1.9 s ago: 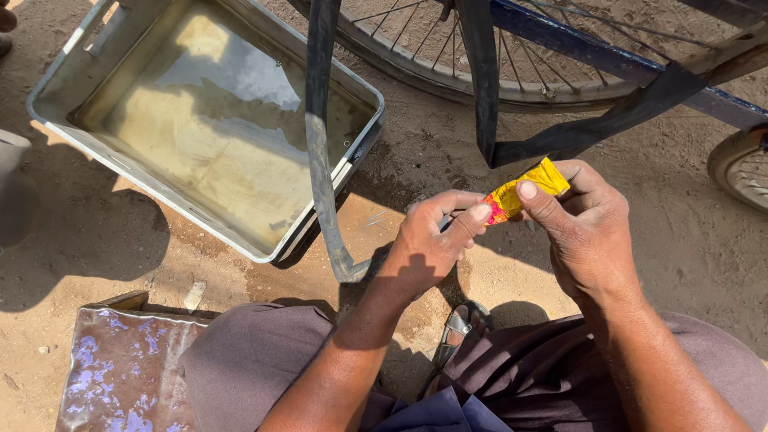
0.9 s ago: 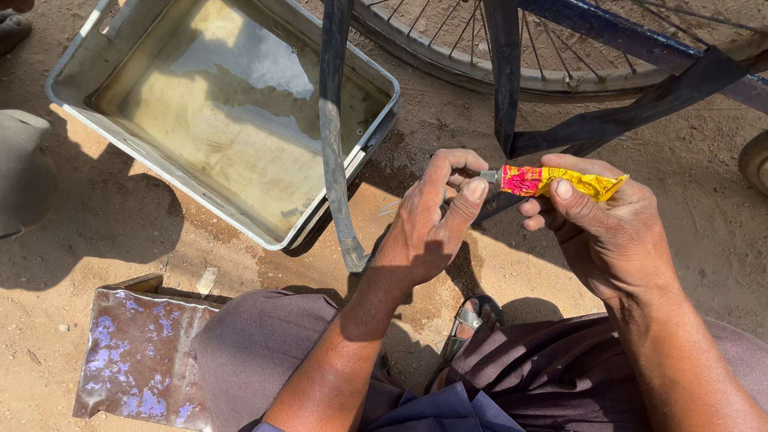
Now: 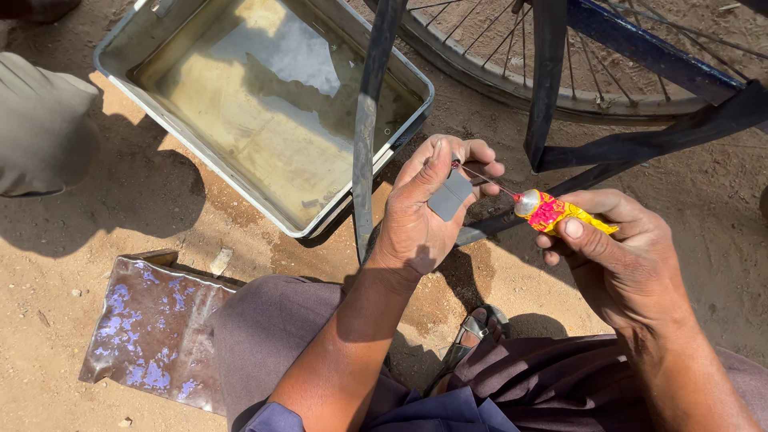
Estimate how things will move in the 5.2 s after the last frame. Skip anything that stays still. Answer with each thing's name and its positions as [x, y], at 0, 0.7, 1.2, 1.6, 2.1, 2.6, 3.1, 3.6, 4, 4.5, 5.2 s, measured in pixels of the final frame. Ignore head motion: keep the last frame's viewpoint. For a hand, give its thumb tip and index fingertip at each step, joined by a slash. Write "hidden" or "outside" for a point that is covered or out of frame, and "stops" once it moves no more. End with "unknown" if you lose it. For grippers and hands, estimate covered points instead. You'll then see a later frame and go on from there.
yellow and red glue tube: [559, 214] [571, 234] [564, 221] [526, 259] [484, 276] [491, 256] [498, 245] [499, 241] stops
small dark glue cap: [456, 162] [488, 185] [487, 186] [434, 163] [449, 176] [444, 173] [454, 172] [463, 173] [452, 176] [453, 176] [442, 183]
square black rubber patch: [450, 196] [476, 232] [473, 232] [444, 216] [461, 227] [457, 225] [464, 227] [468, 228] [465, 227] [461, 227] [454, 232]
left hand: [451, 146]/[469, 165] [473, 161]/[490, 177] [475, 160]/[491, 184] [420, 142]/[441, 173] [443, 152]/[463, 183] [434, 153]/[454, 178] [439, 156]/[458, 180] [444, 153]/[462, 181] [444, 153]/[461, 178] [444, 155]/[464, 178] [427, 156]/[446, 178]
right hand: [567, 222]/[559, 205] [561, 240]/[578, 228] [553, 231]/[572, 218] [519, 288]/[516, 241] [488, 294]/[462, 222] [486, 288]/[457, 225] [486, 278]/[463, 216] [498, 278]/[464, 213] [492, 282]/[453, 223] [509, 274]/[468, 228] [515, 264]/[466, 212]

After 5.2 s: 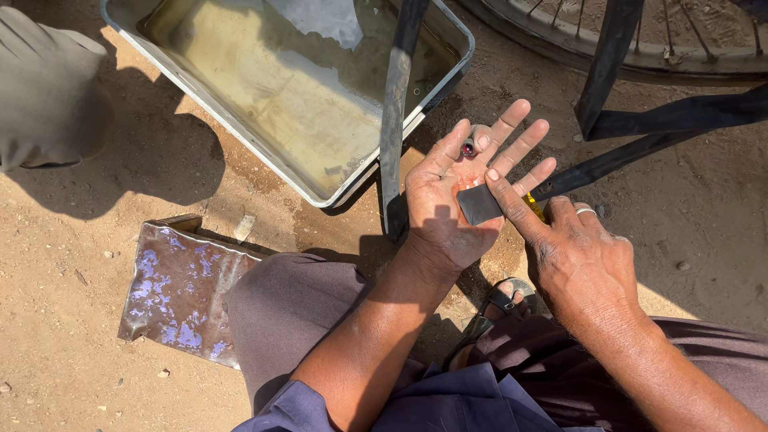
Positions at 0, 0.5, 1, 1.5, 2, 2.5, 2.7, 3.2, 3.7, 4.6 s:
yellow and red glue tube: [534, 206] [518, 168] [554, 115] [636, 178] [612, 206] [597, 221] [609, 262] [526, 240] [538, 227] hidden
small dark glue cap: [468, 149] [385, 157] [413, 194] [456, 251] [430, 269] [412, 283] hidden hidden hidden hidden
black bicycle inner tube: [391, 206] [391, 206] [418, 209] [491, 219] [471, 232] [453, 239] [433, 258] [399, 271] [406, 259] [430, 251]
left hand: [452, 118]/[473, 143] [383, 147]/[391, 155] [431, 216]/[408, 196] [539, 296]/[491, 179] [499, 311]/[479, 193] [477, 333]/[430, 201] [449, 360]/[427, 212] [411, 367]/[411, 220] [421, 359]/[397, 218] [438, 357]/[431, 223]
right hand: [546, 236]/[494, 179] [526, 198]/[509, 136] [541, 145]/[586, 68] [592, 208]/[625, 168] [569, 225]/[604, 192] [571, 241]/[606, 180] [610, 264]/[599, 240] [519, 250]/[555, 243] [523, 252]/[554, 242] [489, 294]/[424, 272]

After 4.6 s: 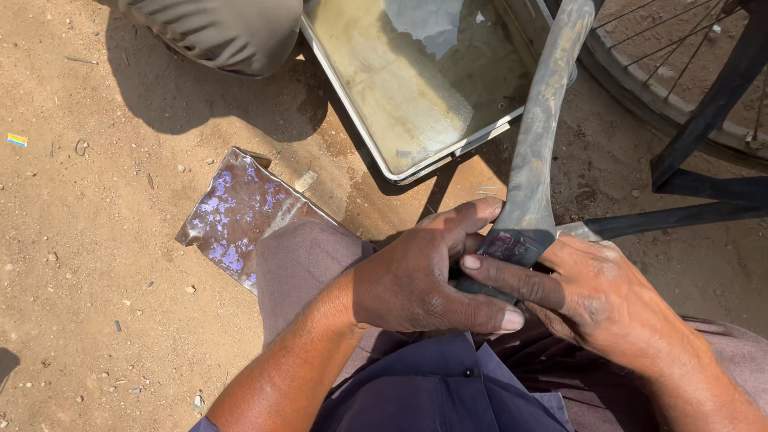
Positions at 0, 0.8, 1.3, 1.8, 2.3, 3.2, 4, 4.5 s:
yellow and red glue tube: hidden [548, 281] [544, 285] [536, 279] [541, 261] [550, 231] [529, 264] [516, 285]
black bicycle inner tube: [518, 238] [537, 247] [537, 248] [520, 244] [511, 248] [492, 234] [516, 237] [489, 217]
left hand: [511, 328]/[518, 217] [530, 333]/[535, 234] [522, 329]/[532, 229] [534, 326]/[532, 217] [524, 326]/[519, 210] [510, 313]/[526, 210] [517, 319]/[532, 213] [510, 294]/[506, 176]
right hand: [544, 305]/[495, 260] [546, 305]/[500, 270] [541, 307]/[491, 268] [536, 302]/[490, 264] [542, 298]/[501, 255] [559, 280]/[511, 239] [515, 313]/[485, 254] [527, 330]/[508, 252]

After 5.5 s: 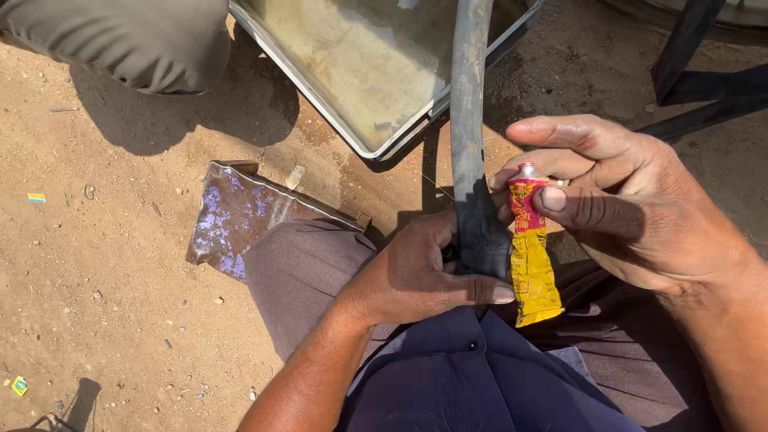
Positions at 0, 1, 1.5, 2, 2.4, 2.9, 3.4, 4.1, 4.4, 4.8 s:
yellow and red glue tube: [532, 250] [511, 254] [510, 248] [516, 246] [515, 238] [589, 201] [609, 187] [758, 407] hidden hidden
small dark glue cap: hidden [403, 190] [440, 195] [456, 195] [467, 196] [559, 138] [557, 127] outside hidden hidden
square black rubber patch: hidden [404, 234] [430, 247] [432, 248] [434, 249] [426, 225] hidden hidden hidden hidden
black bicycle inner tube: [480, 228] [527, 171] [527, 171] [527, 171] [527, 171] [527, 171] [546, 228] [503, 172] [501, 157] [547, 144]
left hand: [517, 297]/[511, 227] [398, 164]/[416, 146] [420, 181]/[454, 187] [474, 204]/[473, 176] [464, 195]/[438, 126] [447, 187]/[442, 130] [528, 280]/[527, 236] [442, 178]/[431, 115] [446, 148]/[416, 126] [489, 137]/[461, 81]
right hand: [555, 195]/[526, 137] [509, 235]/[512, 205] [495, 238]/[502, 214] [497, 230]/[510, 213] [503, 220]/[514, 200] [586, 159]/[595, 148] [588, 110]/[596, 97] outside [652, 390]/[665, 397] [666, 373]/[670, 366]

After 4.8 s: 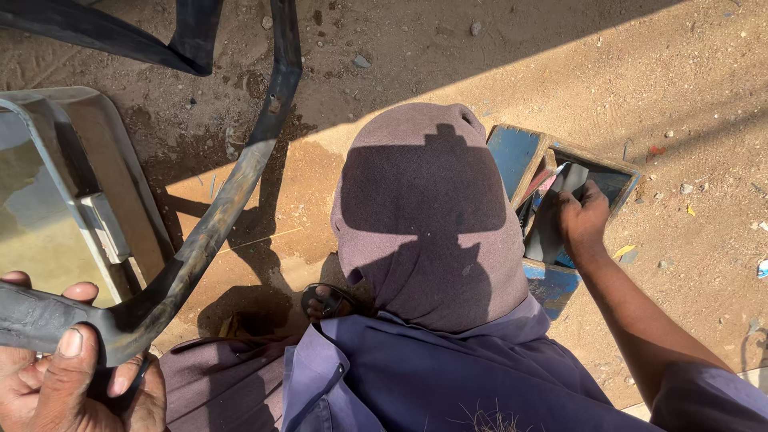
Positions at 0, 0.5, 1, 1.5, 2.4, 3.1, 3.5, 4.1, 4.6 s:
square black rubber patch: hidden hidden [164, 376] [171, 392] outside [186, 317] [197, 332] [171, 330] [174, 329]
black bicycle inner tube: [72, 322] [30, 354] [32, 411] outside outside outside outside outside outside
left hand: [73, 321]/[21, 286] [135, 322]/[101, 284] [33, 362]/[133, 271] [41, 382]/[130, 297] [165, 403]/[149, 330] [143, 403]/[116, 323] [152, 398]/[114, 336] [161, 390]/[127, 340] [159, 397]/[125, 337]
right hand: [559, 195]/[559, 185] [539, 185]/[533, 188] [339, 299]/[319, 260] [239, 381]/[195, 386] outside [204, 319]/[191, 304] [202, 322]/[183, 300] [174, 324]/[171, 304] [177, 324]/[175, 300]

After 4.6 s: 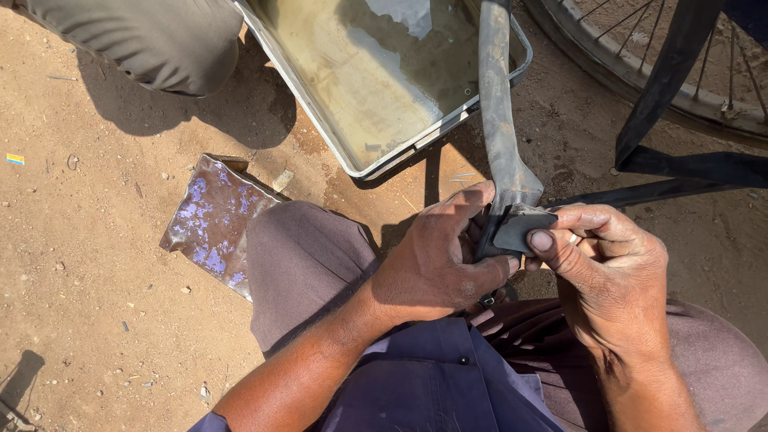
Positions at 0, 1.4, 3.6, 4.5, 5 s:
square black rubber patch: [522, 233] [518, 232] hidden [546, 150] [567, 221]
black bicycle inner tube: [514, 196] [517, 198] [453, 158] [539, 187] [572, 182]
metal hand tool: hidden hidden [552, 379] [557, 377] outside
left hand: [511, 264]/[503, 205] [510, 247]/[516, 217] [474, 135]/[453, 100] [561, 181]/[536, 148] [573, 252]/[568, 197]
right hand: [545, 238]/[552, 224] [528, 244]/[540, 228] [545, 377]/[541, 377] [553, 381]/[566, 386] [547, 306]/[556, 305]

